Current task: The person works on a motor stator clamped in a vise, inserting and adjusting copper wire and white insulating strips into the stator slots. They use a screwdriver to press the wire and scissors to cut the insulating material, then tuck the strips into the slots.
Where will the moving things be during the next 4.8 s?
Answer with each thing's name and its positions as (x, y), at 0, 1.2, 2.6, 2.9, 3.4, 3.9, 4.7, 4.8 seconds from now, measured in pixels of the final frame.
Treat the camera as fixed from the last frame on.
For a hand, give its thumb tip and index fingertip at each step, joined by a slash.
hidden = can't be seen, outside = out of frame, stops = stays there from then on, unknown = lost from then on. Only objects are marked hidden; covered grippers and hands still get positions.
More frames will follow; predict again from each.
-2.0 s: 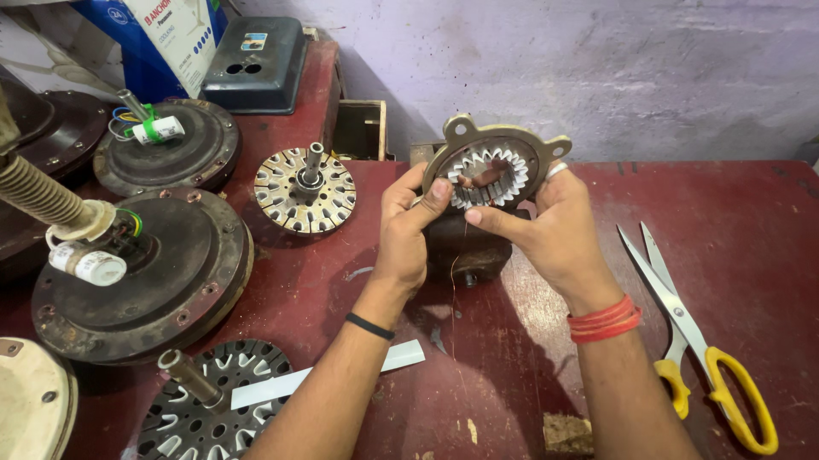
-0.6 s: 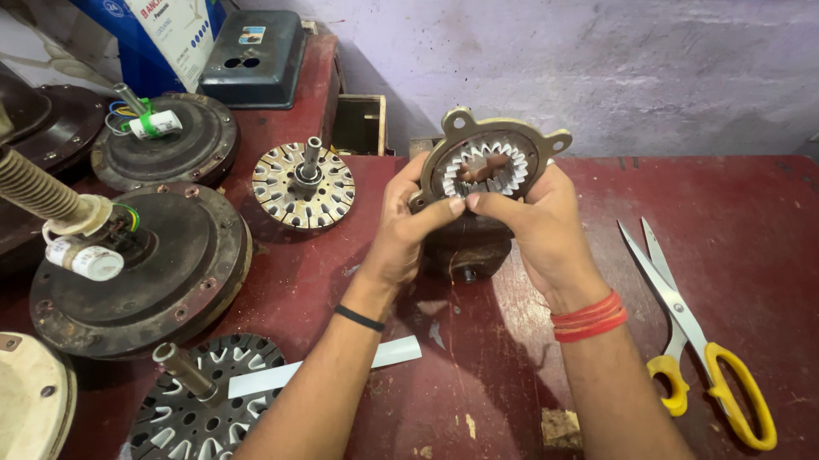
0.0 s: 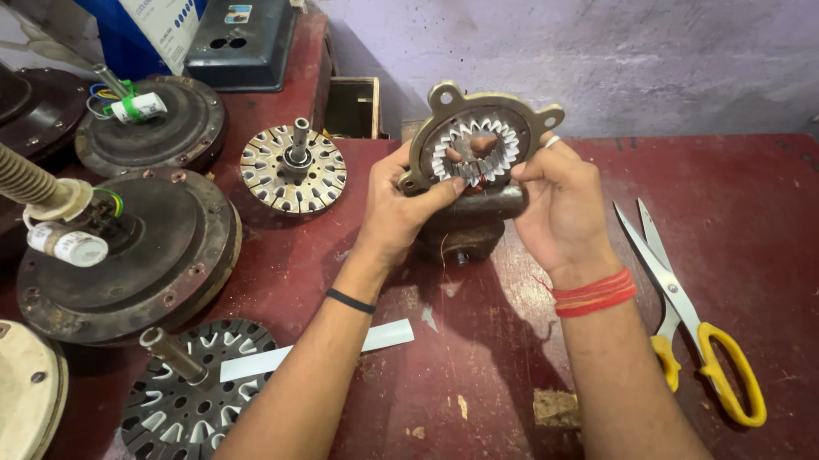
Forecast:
yellow-handled scissors: (677, 296) (677, 296) (677, 296) (677, 296) (666, 296) (678, 298) (427, 220) (383, 204)
long white insulating strip: (301, 354) (301, 354) (388, 197) (386, 276) (351, 262) (361, 236) (341, 101) (318, 98)
left hand: (461, 184)/(457, 160) (404, 174)/(432, 114) (318, 69)/(351, 62) (410, 156)/(400, 80) (416, 184)/(428, 164) (418, 169)/(425, 166) (352, 99)/(371, 101) (335, 87)/(352, 89)
right hand: (524, 165)/(512, 127) (568, 148)/(570, 111) (403, 182)/(387, 206) (385, 241)/(388, 274) (627, 350)/(663, 334) (666, 367)/(727, 337) (397, 342)/(444, 224) (335, 305)/(391, 213)

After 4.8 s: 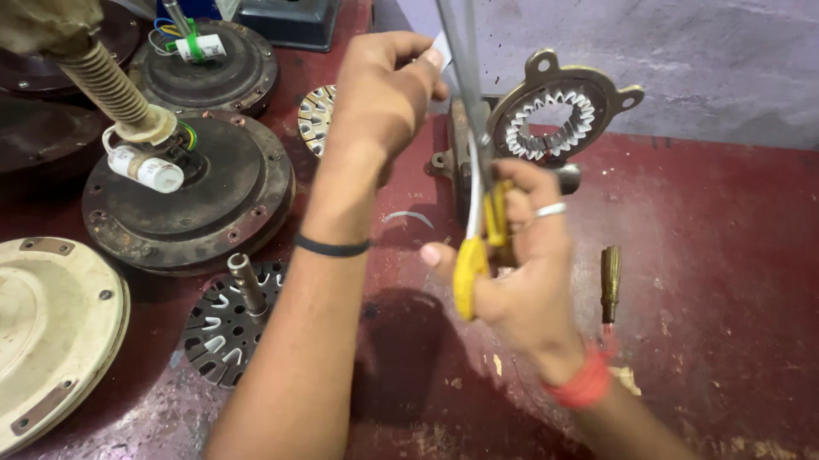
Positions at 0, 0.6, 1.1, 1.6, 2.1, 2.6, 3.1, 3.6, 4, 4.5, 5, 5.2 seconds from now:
yellow-handled scissors: (480, 160) (445, 218) (441, 218) (443, 221) (444, 221) (444, 219) (443, 226) (439, 231) (436, 236) (695, 253) (692, 161) (693, 165)
long white insulating strip: (439, 51) (244, 184) (247, 195) (249, 196) (254, 200) (254, 200) (251, 204) (254, 207) (256, 208) (358, 240) stops
left hand: (439, 46)/(451, 51) (409, 133)/(414, 141) (399, 141)/(409, 150) (403, 145)/(414, 153) (401, 145)/(414, 158) (396, 149)/(404, 162) (396, 149)/(404, 160) (398, 156)/(402, 170) (396, 161)/(403, 178) (414, 180)/(408, 174) (437, 176)/(423, 129) (443, 210)/(416, 150)
right hand: (428, 247)/(486, 169) (412, 285)/(449, 231) (416, 287)/(447, 233) (422, 287)/(445, 234) (427, 285)/(446, 237) (429, 284)/(447, 241) (428, 285)/(444, 246) (424, 291)/(442, 254) (422, 295)/(442, 257) (581, 252)/(654, 225) (649, 206)/(696, 187) (649, 206)/(698, 184)

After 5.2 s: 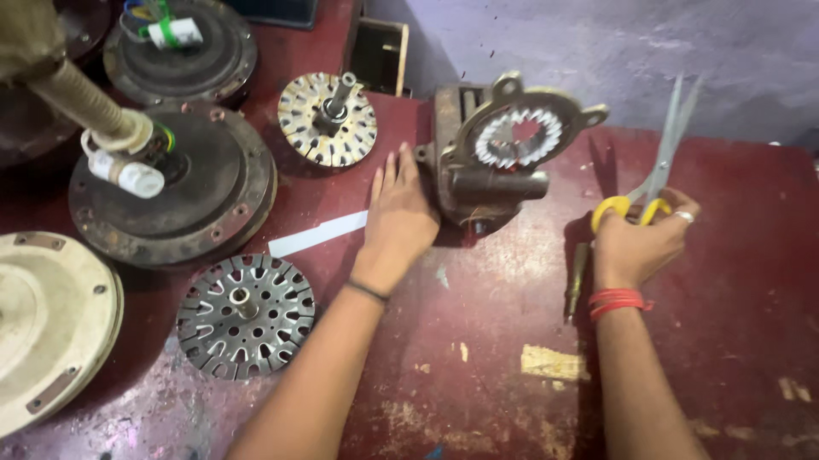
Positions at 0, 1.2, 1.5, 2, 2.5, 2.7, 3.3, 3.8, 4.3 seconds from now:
yellow-handled scissors: (659, 175) (665, 262) (662, 256) (643, 263) (743, 268) (773, 290) (588, 351) (476, 333) (450, 316)
long white insulating strip: (335, 229) (335, 229) (335, 229) (335, 229) (406, 275) (430, 296) (260, 233) (333, 267) (321, 273)
left hand: (425, 205)/(400, 147) (438, 339)/(441, 326) outside/(363, 457) (372, 304)/(366, 238) (406, 304)/(398, 249) (399, 297)/(403, 261) (354, 282)/(359, 275) (413, 244)/(413, 237) (406, 238)/(394, 227)
right hand: (618, 208)/(664, 190) (638, 313)/(669, 295) (637, 317)/(661, 308) (627, 314)/(658, 270) (765, 367)/(724, 270) (753, 439)/(663, 293) outside/(532, 348) (433, 425)/(455, 328) (422, 391)/(434, 329)

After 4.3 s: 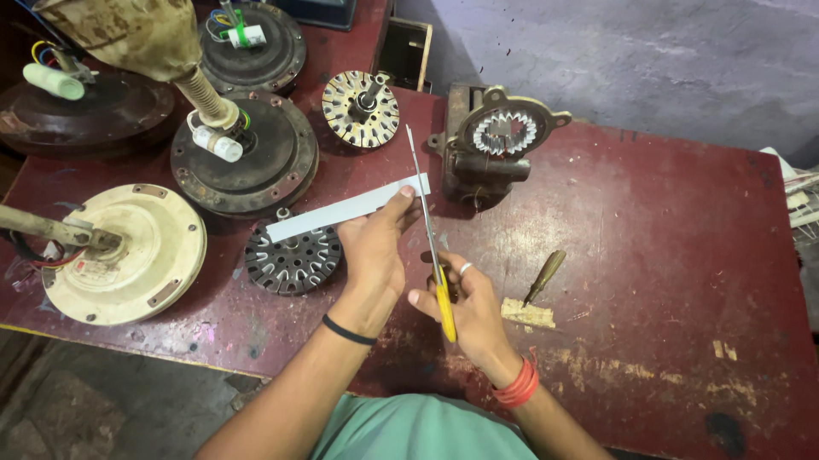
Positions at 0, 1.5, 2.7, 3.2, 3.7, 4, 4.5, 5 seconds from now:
yellow-handled scissors: (431, 243) (430, 266) (601, 261) stops
long white insulating strip: (348, 208) (352, 225) (354, 210) stops
small white insulation snippet: hidden (452, 193) hidden (484, 211) (486, 220) (487, 229) hidden hidden
left hand: (407, 192)/(399, 184) (403, 216)/(400, 213) (428, 206)/(426, 204) (483, 214)/(486, 212) (484, 221)/(484, 218) (480, 231)/(480, 224) (485, 202)/(485, 200) (475, 198)/(481, 191)
right hand: (411, 298)/(425, 262) (415, 307)/(421, 286) (593, 303)/(614, 294) (491, 222)/(488, 206) (495, 224)/(493, 216) (494, 232)/(488, 220) (492, 207)/(488, 191) (489, 210)/(485, 202)

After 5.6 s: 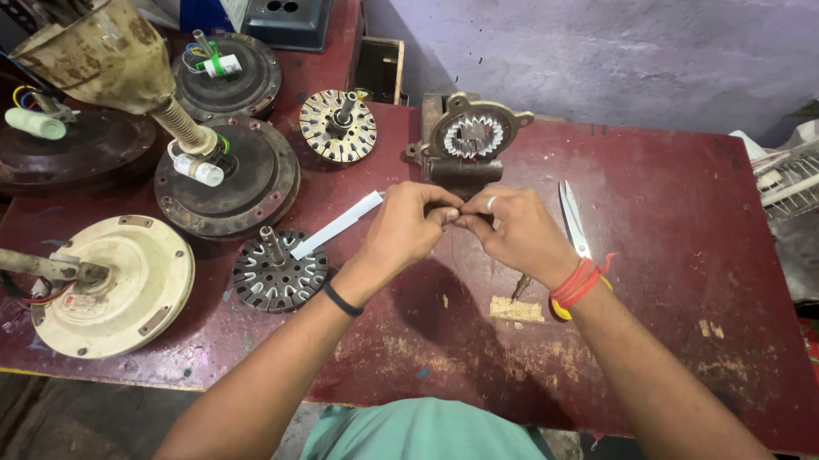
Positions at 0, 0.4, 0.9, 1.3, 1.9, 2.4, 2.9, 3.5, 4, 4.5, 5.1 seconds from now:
small white insulation snippet: hidden hidden hidden (452, 218) (483, 170) (480, 153) stops
left hand: (452, 209)/(459, 201) (451, 214)/(457, 208) (437, 228)/(451, 221) (441, 219)/(442, 215) (449, 187)/(426, 142) (474, 159)/(463, 113) (473, 156)/(469, 126) stops
right hand: (465, 220)/(463, 211) (470, 223)/(470, 214) (470, 231)/(471, 223) (459, 226)/(458, 215) (488, 179)/(492, 172) (482, 159)/(489, 157) (480, 155)/(486, 156) (476, 154)/(483, 162) (475, 155)/(481, 155) (478, 158)/(482, 149) (481, 152)/(495, 150)

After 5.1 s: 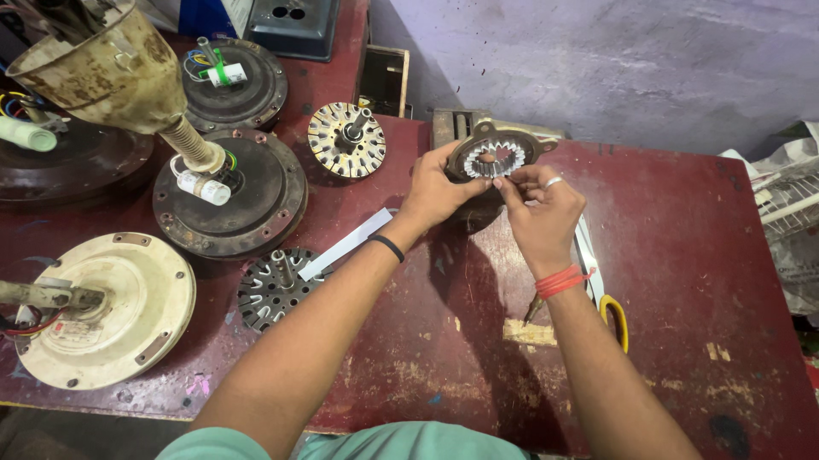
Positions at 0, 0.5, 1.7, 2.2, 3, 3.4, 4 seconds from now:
left hand: (488, 182)/(486, 151) (488, 184)/(484, 149) (474, 179)/(480, 157) (435, 238)/(422, 204) (433, 242)/(414, 208) (433, 245)/(418, 213) (475, 291)/(465, 266)
right hand: (500, 179)/(514, 177) (503, 179)/(521, 175) (501, 177)/(514, 136) (497, 176)/(504, 140) (500, 175)/(510, 132) (500, 177)/(521, 124) (518, 195)/(536, 168)

